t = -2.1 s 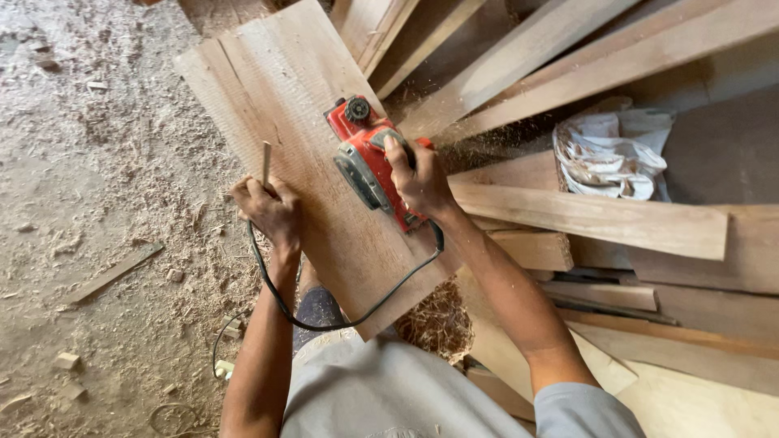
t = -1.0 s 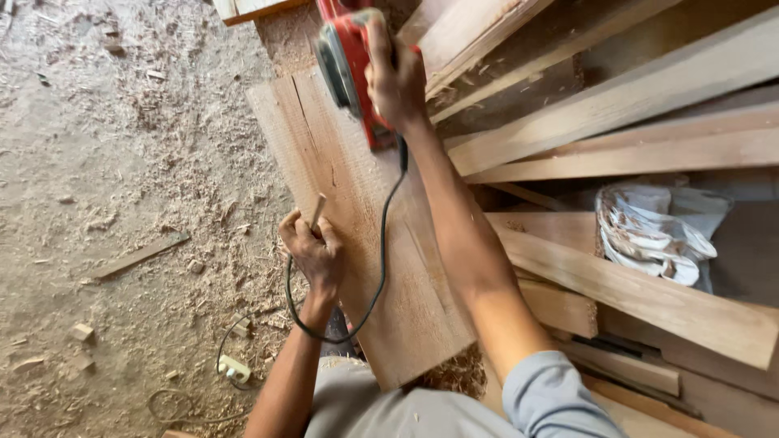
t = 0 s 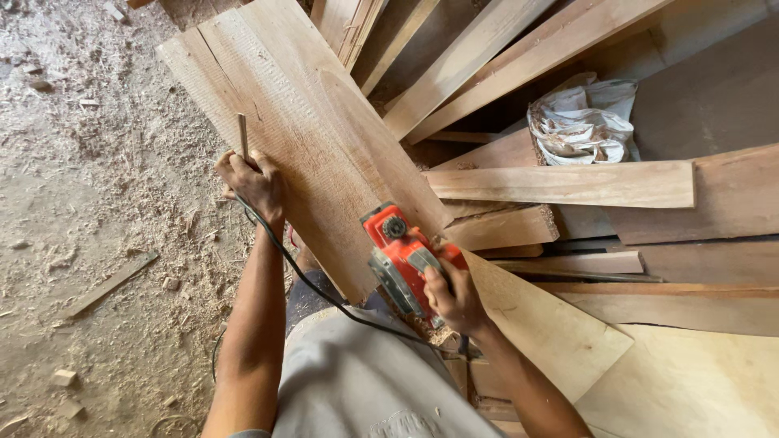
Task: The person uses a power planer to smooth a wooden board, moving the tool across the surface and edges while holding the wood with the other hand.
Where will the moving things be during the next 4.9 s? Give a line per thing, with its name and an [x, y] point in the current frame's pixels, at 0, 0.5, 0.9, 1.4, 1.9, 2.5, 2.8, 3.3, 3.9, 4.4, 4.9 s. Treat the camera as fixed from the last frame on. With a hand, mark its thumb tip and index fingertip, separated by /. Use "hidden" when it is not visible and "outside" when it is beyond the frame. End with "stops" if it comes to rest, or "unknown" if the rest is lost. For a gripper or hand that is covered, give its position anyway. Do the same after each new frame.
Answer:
red electric planer with cord: [408, 264] [342, 168] [279, 81] [218, 10] [268, 58] [407, 294] [388, 277] [324, 189] [214, 52] outside [375, 252]
thin wooden pencil: [243, 137] [245, 140] [251, 147] [254, 154] [238, 168] [241, 182] [244, 179] [250, 180] [243, 178] [244, 181] [242, 175]
left hand: [255, 152]/[255, 162] [260, 153]/[261, 164] [259, 157]/[262, 170] [258, 159]/[259, 173] [250, 166]/[256, 177] [254, 189]/[269, 195] [261, 189]/[271, 195] [261, 186]/[270, 191] [258, 181]/[258, 181] [260, 188]/[254, 189] [251, 187]/[266, 196]
right hand: [430, 270]/[427, 285] [355, 148]/[352, 160] [277, 42]/[290, 78] outside [305, 51]/[293, 76] [434, 312]/[430, 322] [408, 284]/[413, 298] [332, 171]/[337, 180] [201, 7]/[207, 30] outside [401, 264]/[395, 275]

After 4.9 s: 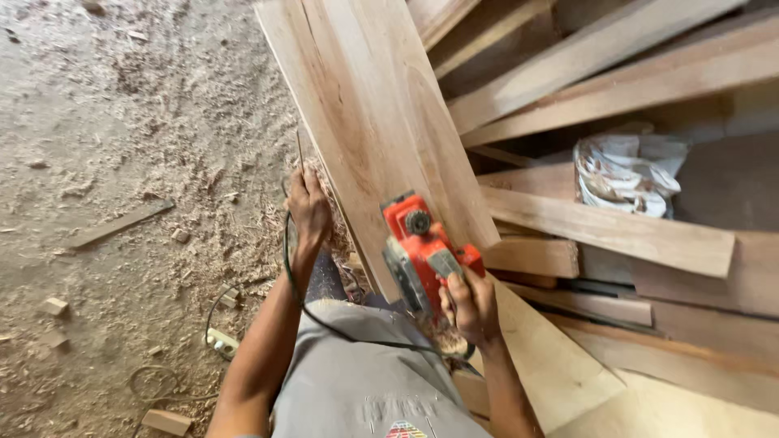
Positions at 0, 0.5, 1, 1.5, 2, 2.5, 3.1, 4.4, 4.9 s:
red electric planer with cord: [426, 258] [424, 305] [375, 183] [325, 65] [283, 1] [407, 218] [421, 321] [262, 6] [383, 186]
thin wooden pencil: [301, 155] [313, 161] [298, 161] [309, 169] [308, 181] [274, 202] [284, 226] [335, 233] [296, 210]
left hand: [307, 168]/[317, 179] [332, 176]/[328, 180] [310, 180]/[319, 173] [330, 179]/[325, 179] [328, 192]/[325, 195] [294, 215]/[297, 219] [305, 241]/[307, 244] [371, 257]/[348, 256] [299, 231]/[306, 240]
right hand: [452, 275]/[440, 284] [444, 310]/[439, 321] [382, 155]/[385, 176] [319, 22]/[327, 48] outside [442, 226]/[432, 240] [439, 324]/[432, 335] outside [427, 192]/[421, 212]

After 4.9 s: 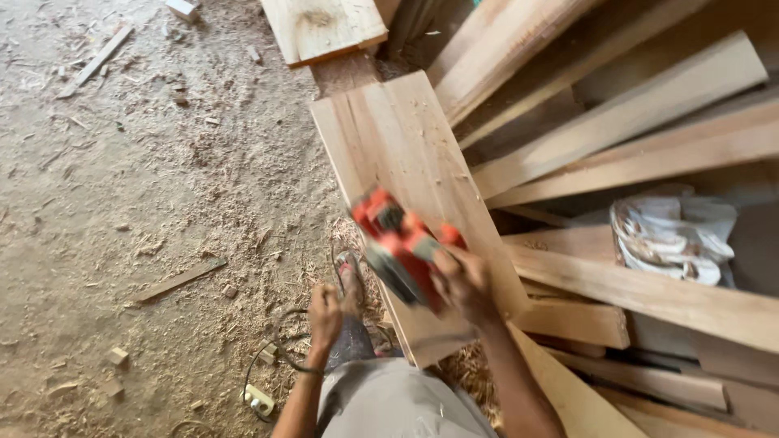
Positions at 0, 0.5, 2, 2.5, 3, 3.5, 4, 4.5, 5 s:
red electric planer with cord: [403, 251] [629, 415] [553, 291] [534, 243] [516, 201] [493, 164] [470, 128] [448, 88] [431, 57]
thin wooden pencil: [327, 268] [291, 245] [354, 188] [358, 186] [358, 186] [360, 188] stops
left hand: [329, 287]/[335, 295] [299, 252]/[307, 258] [370, 200]/[360, 205] [374, 200]/[364, 205] stops
right hand: [443, 257]/[439, 276] [676, 437]/[649, 430] [576, 289]/[564, 305] [555, 232]/[544, 248] [534, 178]/[526, 201] [512, 135]/[502, 157] [483, 94]/[470, 113] [460, 43]/[447, 63] [441, 8]/[428, 38]

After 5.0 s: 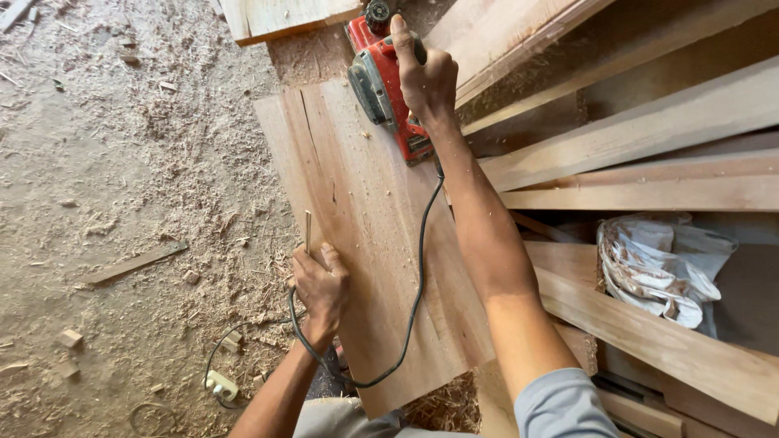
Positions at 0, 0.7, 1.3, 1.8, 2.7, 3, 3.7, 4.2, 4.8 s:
red electric planer with cord: [388, 85] [464, 293] outside [471, 437] [439, 304] [428, 270] [400, 194] [376, 129] [404, 175]
left hand: [325, 247]/[314, 251] [324, 250]/[307, 254] [320, 250]/[310, 254] [322, 245]/[309, 249] [329, 242]/[312, 244] [330, 244]/[313, 245] [331, 252]/[314, 251] [331, 258]/[316, 256] [334, 261]/[321, 261]
right hand: [399, 27]/[387, 56] [510, 313]/[488, 314] outside outside [463, 283]/[452, 289] [450, 243]/[438, 255] [416, 152]/[405, 173] [383, 77]/[385, 121] [431, 164]/[419, 188]

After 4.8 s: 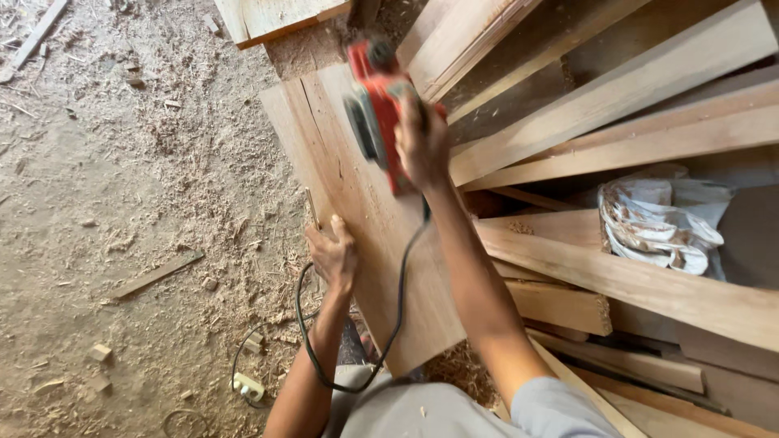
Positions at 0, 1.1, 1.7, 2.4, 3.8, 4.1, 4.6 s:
red electric planer with cord: [387, 116] [470, 382] [429, 282] [373, 170] [448, 317] [472, 422] [438, 373]
thin wooden pencil: [312, 209] [306, 196] [311, 202] [314, 206] [329, 217] stops
left hand: [335, 221]/[323, 225] [322, 211]/[318, 218] [327, 214]/[327, 219] [332, 219]/[334, 224] [339, 236]/[344, 240] [336, 233]/[336, 237] [338, 232]/[337, 235]
right hand: [409, 101]/[402, 128] [484, 387]/[480, 392] [438, 265]/[438, 272] [376, 134]/[382, 158] [485, 338]/[471, 343] outside [458, 373]/[456, 384]

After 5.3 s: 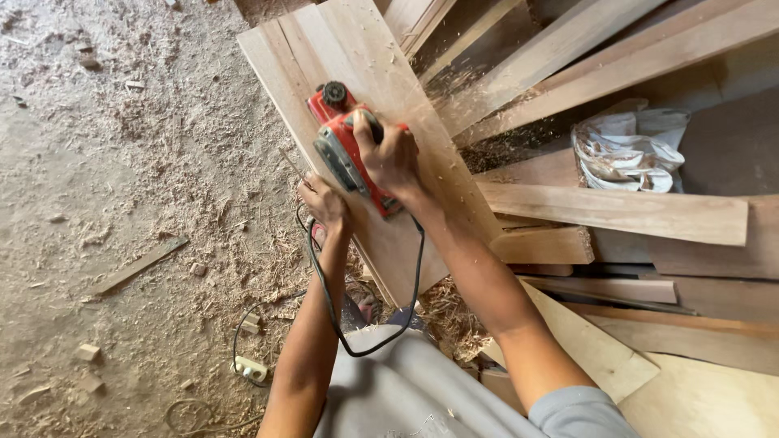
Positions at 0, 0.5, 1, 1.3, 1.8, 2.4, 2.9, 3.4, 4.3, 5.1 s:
red electric planer with cord: [353, 150] [299, 69] [249, 21] [332, 121] [439, 339] [402, 297] [327, 211] [278, 150] [213, 47] [541, 338]
thin wooden pencil: [293, 167] [291, 171] [285, 183] [290, 178] [299, 180] [279, 239] [310, 257] [304, 243] [296, 250] hidden
left hand: [309, 173]/[318, 178] [307, 177]/[316, 185] [299, 190]/[308, 195] [301, 188]/[312, 192] [335, 185]/[316, 193] [308, 244]/[308, 245] [340, 259]/[342, 256] [346, 241]/[333, 248] [334, 251]/[328, 255] [292, 370]/[289, 384]
right hand: [358, 116]/[364, 138] [289, 13]/[300, 42] outside [372, 126]/[359, 136] [464, 354]/[459, 366] [416, 286]/[417, 295] [330, 182]/[335, 191] [267, 107]/[281, 127] outside/[203, 10] [586, 341]/[567, 344]

